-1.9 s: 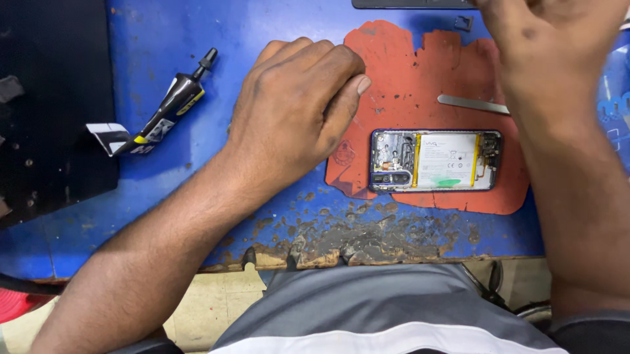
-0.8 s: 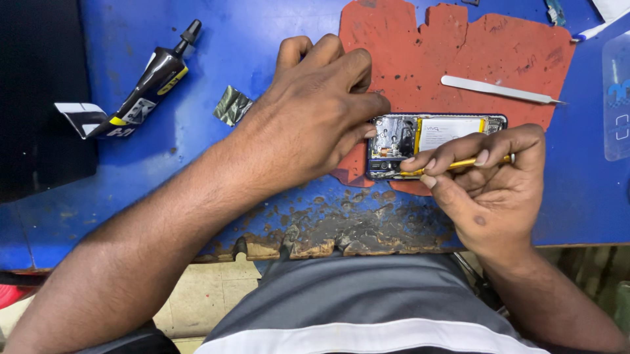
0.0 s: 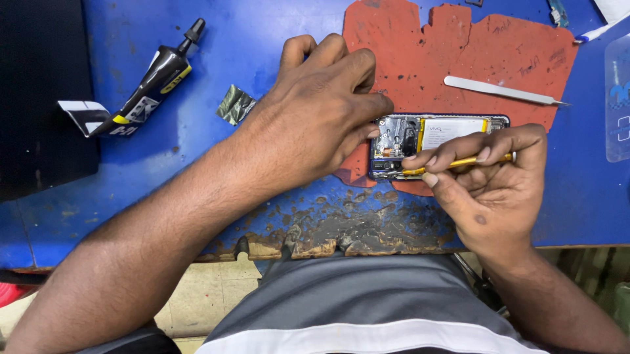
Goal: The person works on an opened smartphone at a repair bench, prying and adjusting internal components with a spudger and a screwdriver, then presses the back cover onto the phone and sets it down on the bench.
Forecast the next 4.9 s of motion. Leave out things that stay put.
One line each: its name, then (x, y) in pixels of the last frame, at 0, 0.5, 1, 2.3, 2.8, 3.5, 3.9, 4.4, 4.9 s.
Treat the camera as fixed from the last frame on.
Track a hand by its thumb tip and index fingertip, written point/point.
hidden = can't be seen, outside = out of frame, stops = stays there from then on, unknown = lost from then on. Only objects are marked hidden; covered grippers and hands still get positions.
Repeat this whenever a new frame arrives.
gold precision screwdriver: (459, 163) (457, 164) (457, 165) (389, 186) (388, 187) hidden hidden hidden hidden
right hand: (435, 173)/(486, 158) (436, 172)/(485, 156) (436, 174)/(486, 155) (391, 212)/(391, 199) (395, 213)/(393, 198) (400, 205)/(407, 184) outside outside outside

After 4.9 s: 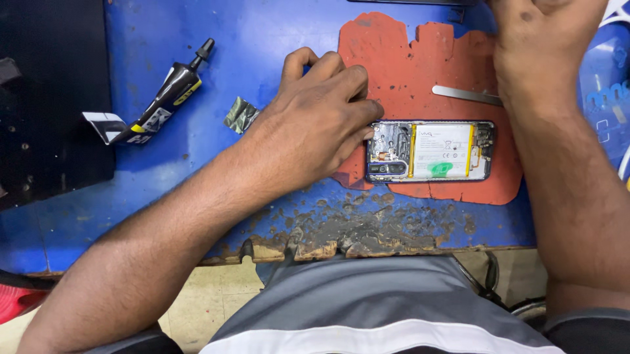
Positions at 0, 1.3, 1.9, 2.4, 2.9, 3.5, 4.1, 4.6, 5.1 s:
gold precision screwdriver: hidden (476, 155) (461, 164) (458, 166) (416, 196) (411, 188) (406, 181) (431, 155) (458, 126)
right hand: outside (459, 160)/(510, 147) (447, 169)/(492, 151) (444, 172)/(487, 155) (402, 208)/(444, 203) (393, 201)/(415, 196) (401, 196)/(418, 184) (516, 44)/(514, 43) unknown

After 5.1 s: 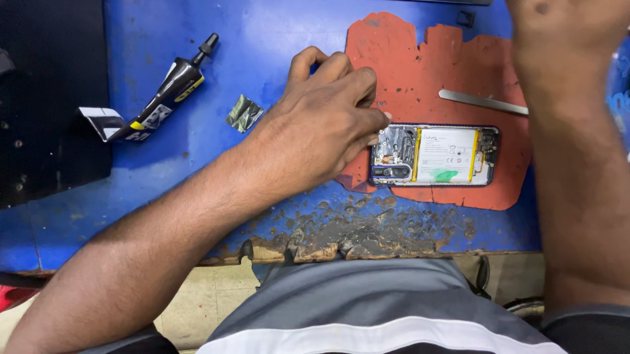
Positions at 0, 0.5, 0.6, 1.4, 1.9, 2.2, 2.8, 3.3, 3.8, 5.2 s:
gold precision screwdriver: (466, 136) (498, 105) (492, 110) (494, 138) (478, 131) (466, 131) hidden hidden (463, 113) outside
left hand: (371, 146)/(378, 128) (404, 149)/(406, 116) (406, 146)/(398, 127) (400, 143)/(393, 132) (384, 159)/(395, 122) (380, 158)/(387, 134) (383, 182)/(382, 134) (384, 202)/(392, 124) (383, 201)/(390, 123) (383, 195)/(377, 119)

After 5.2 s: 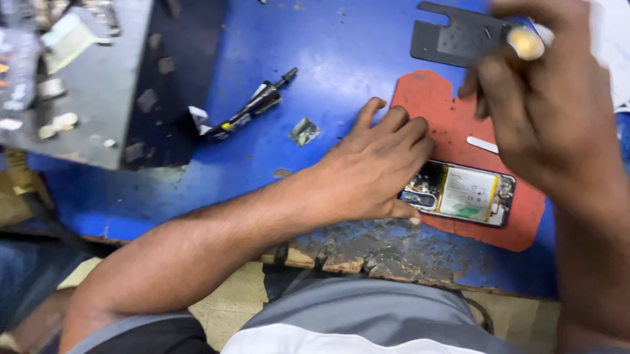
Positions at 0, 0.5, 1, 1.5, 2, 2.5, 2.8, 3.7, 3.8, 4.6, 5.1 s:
gold precision screwdriver: (517, 47) outside outside outside (543, 181) (515, 179) (509, 186) outside (600, 164) (606, 113) (571, 130)
opened smartphone: (456, 192) (446, 192) (456, 198) (467, 199) (440, 176) (440, 176) (440, 175) (425, 178) stops
small black speaker module: hidden hidden (531, 28) (573, 126) (490, 186) (473, 188) (471, 188) (473, 188) (474, 189) stops
left hand: (413, 219)/(416, 152) (409, 196)/(420, 139) (419, 213)/(434, 154) (438, 226)/(477, 171) (426, 222)/(462, 180) (425, 203)/(448, 150) (434, 200)/(452, 179) (427, 227)/(462, 209) (428, 224)/(461, 210) (442, 231)/(462, 209) (443, 222)/(459, 204)
right hand: (470, 69)/(485, 31) outside (512, 40)/(516, 22) (576, 146)/(601, 108) (495, 187)/(503, 170) (476, 194)/(489, 170) (473, 195)/(488, 178) (604, 136)/(576, 152) (606, 138)/(580, 151) (578, 119)/(606, 114) (548, 130)/(589, 109)

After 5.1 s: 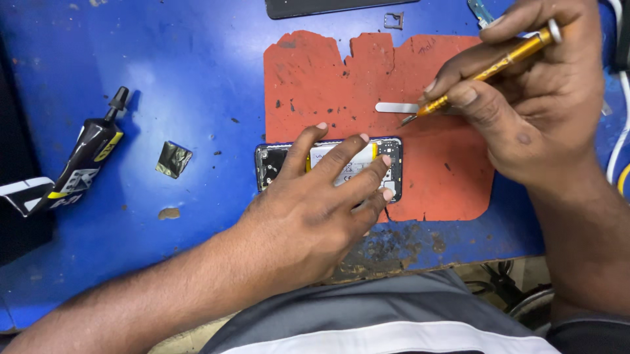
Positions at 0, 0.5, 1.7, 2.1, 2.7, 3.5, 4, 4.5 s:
gold precision screwdriver: (487, 73) (493, 63) hidden hidden (474, 121) (469, 123) (471, 125) hidden
small black speaker module: (391, 171) (392, 164) (383, 155) (381, 158) (391, 172) (391, 169) stops
left hand: (355, 228)/(372, 200) (368, 228)/(374, 205) (366, 232)/(361, 212) (360, 230)/(357, 207) (366, 229)/(375, 199) (365, 226)/(376, 198) stops
right hand: (458, 79)/(506, 34) (465, 66)/(526, 25) unknown

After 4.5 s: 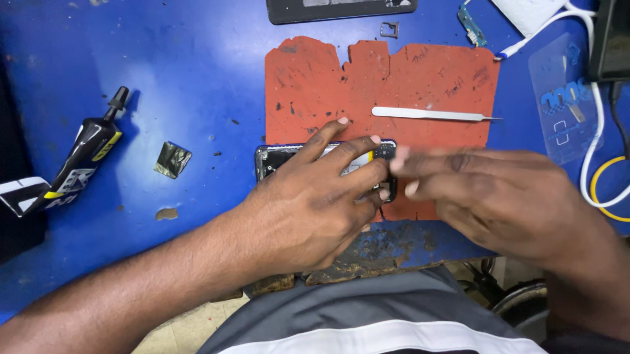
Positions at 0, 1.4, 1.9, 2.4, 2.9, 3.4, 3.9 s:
gold precision screwdriver: hidden (439, 164) (375, 101) (279, 9) (460, 164) (447, 161) (448, 162)
left hand: (365, 223)/(373, 200) (359, 229)/(360, 207) (359, 228)/(353, 207) (350, 228)/(352, 204) (349, 229)/(372, 198) (338, 227)/(372, 192) (336, 228)/(371, 191)
right hand: (425, 196)/(435, 180) (410, 178)/(433, 149) unknown

